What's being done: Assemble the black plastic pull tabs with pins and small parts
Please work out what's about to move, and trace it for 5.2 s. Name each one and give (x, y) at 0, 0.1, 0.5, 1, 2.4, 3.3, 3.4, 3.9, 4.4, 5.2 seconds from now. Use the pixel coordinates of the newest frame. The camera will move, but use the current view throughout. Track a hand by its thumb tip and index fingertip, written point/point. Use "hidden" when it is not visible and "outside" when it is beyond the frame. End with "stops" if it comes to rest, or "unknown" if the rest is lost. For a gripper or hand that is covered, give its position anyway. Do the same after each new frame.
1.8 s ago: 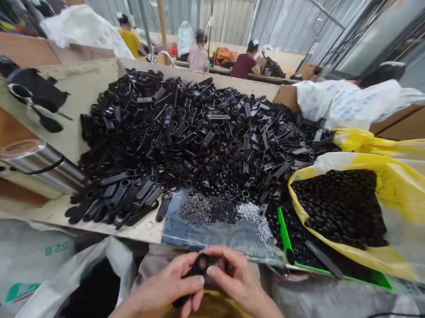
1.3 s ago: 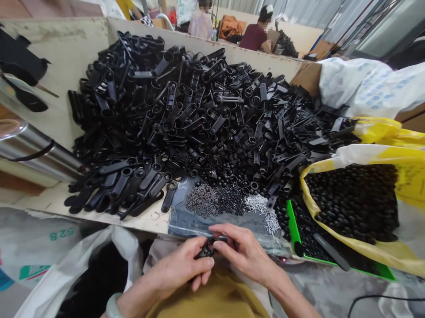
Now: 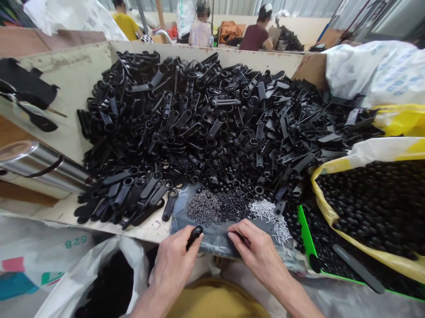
black plastic pull tab: (194, 237) (203, 229) (203, 234) (198, 229) (200, 236) (199, 236) (199, 236) (198, 237) (200, 237) (202, 246)
thin metal pick tool: (239, 236) (237, 232) (225, 229) (212, 225) hidden (235, 236) (236, 234) (238, 229) (238, 233) hidden
left hand: (198, 234)/(196, 241) (202, 228)/(203, 230) (193, 231)/(205, 229) (192, 229)/(200, 226) (217, 233)/(214, 241) (217, 233)/(213, 241) (217, 233)/(213, 242) (216, 229)/(213, 239) (219, 232)/(215, 243) (214, 258)/(213, 245)
right hand: (233, 233)/(228, 237) (232, 228)/(227, 233) (223, 226)/(218, 230) (210, 223)/(208, 227) (239, 225)/(233, 228) (242, 231)/(235, 233) (240, 231)/(234, 235) (219, 232)/(217, 234) (220, 236)/(218, 237) (219, 239)/(215, 239)

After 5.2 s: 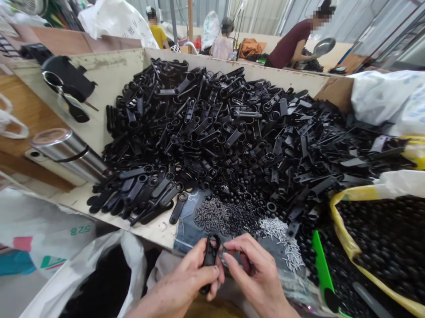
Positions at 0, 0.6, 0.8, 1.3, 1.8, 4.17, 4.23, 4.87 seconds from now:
black plastic pull tab: (210, 256) (210, 250) (209, 250) (203, 247) (204, 244) hidden (194, 244) (200, 243)
thin metal pick tool: hidden hidden (226, 261) (215, 258) (212, 251) (282, 174) (276, 172) (228, 254)
flat black plastic cover piece: hidden hidden hidden hidden hidden (280, 178) (274, 177) (221, 263)
left hand: (223, 272)/(221, 257) (211, 262)/(208, 237) (210, 262)/(209, 234) (207, 252)/(209, 242) (208, 249)/(209, 243) unknown
right hand: (228, 252)/(224, 252) (218, 252)/(215, 255) (218, 256)/(212, 258) (222, 268)/(210, 248) (229, 259)/(211, 248) (279, 179)/(280, 176) (274, 179)/(276, 177) (232, 253)/(227, 256)

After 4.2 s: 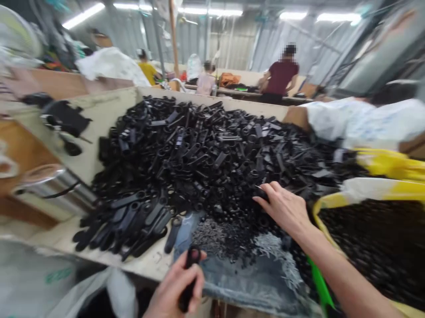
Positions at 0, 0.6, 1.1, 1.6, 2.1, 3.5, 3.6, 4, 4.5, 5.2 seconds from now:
black plastic pull tab: (189, 275) (195, 274) (198, 250) (206, 258) (205, 253) (222, 270) (224, 270) (229, 274) (213, 265) (177, 237)
thin metal pick tool: (260, 189) (224, 280) hidden hidden hidden (245, 261) (256, 261) (270, 263) (234, 254) (181, 215)
flat black plastic cover piece: (260, 193) (218, 292) (212, 249) (210, 264) (208, 256) hidden hidden hidden hidden hidden
left hand: (199, 264)/(204, 259) (211, 275)/(205, 257) (216, 244)/(211, 240) (204, 264)/(214, 244) (214, 253)/(216, 243) (224, 274)/(229, 269) (224, 276)/(228, 272) (224, 293)/(228, 304) (206, 279)/(213, 290) (165, 247)/(174, 247)
right hand: (259, 195)/(261, 193) (227, 278)/(223, 283) (220, 266)/(213, 245) (225, 280)/(214, 266) (223, 278)/(213, 263) (222, 267)/(219, 270) (225, 263)/(222, 265) (230, 268)/(225, 268) (207, 269)/(205, 267) (190, 209)/(189, 216)

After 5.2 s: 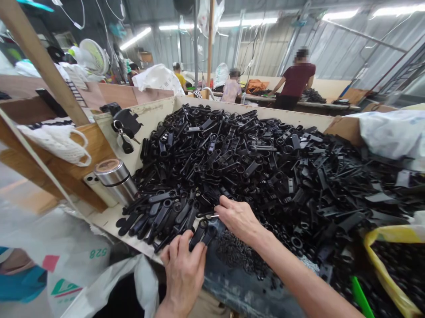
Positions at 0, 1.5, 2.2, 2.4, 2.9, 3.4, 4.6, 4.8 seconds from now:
black plastic pull tab: hidden (246, 285) (250, 292) (249, 295) outside (252, 315) (226, 273) (226, 269)
thin metal pick tool: (212, 216) hidden hidden hidden hidden (287, 303) (317, 313) (292, 314)
left hand: (198, 244)/(204, 246) (254, 268)/(253, 264) unknown
right hand: (221, 212)/(220, 219) (273, 272)/(269, 264) (266, 300)/(251, 279) (266, 305)/(250, 281) outside/(250, 290) (266, 296)/(250, 287) (285, 296)/(278, 302) (273, 297)/(268, 307)

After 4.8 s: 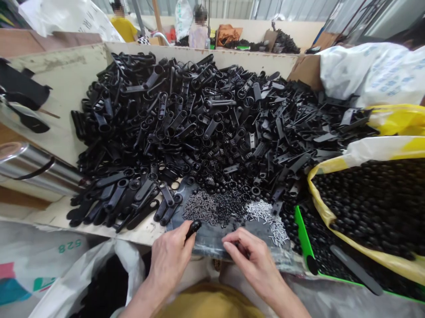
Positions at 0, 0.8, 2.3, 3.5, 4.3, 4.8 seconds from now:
black plastic pull tab: (193, 230) (196, 230) (199, 236) (207, 251) (211, 242) (207, 243)
thin metal pick tool: (242, 248) (246, 242) (241, 236) (252, 247) (231, 256) (220, 266)
left hand: (190, 232)/(193, 228) (188, 233)/(194, 228) (211, 236)/(207, 240) (216, 250)/(218, 245) (213, 254)/(208, 233) (207, 247)/(211, 239)
right hand: (227, 241)/(224, 249) (234, 234)/(231, 238) (220, 236)/(217, 239) (230, 242)/(227, 240) (219, 246)/(211, 250) (219, 255)/(210, 250)

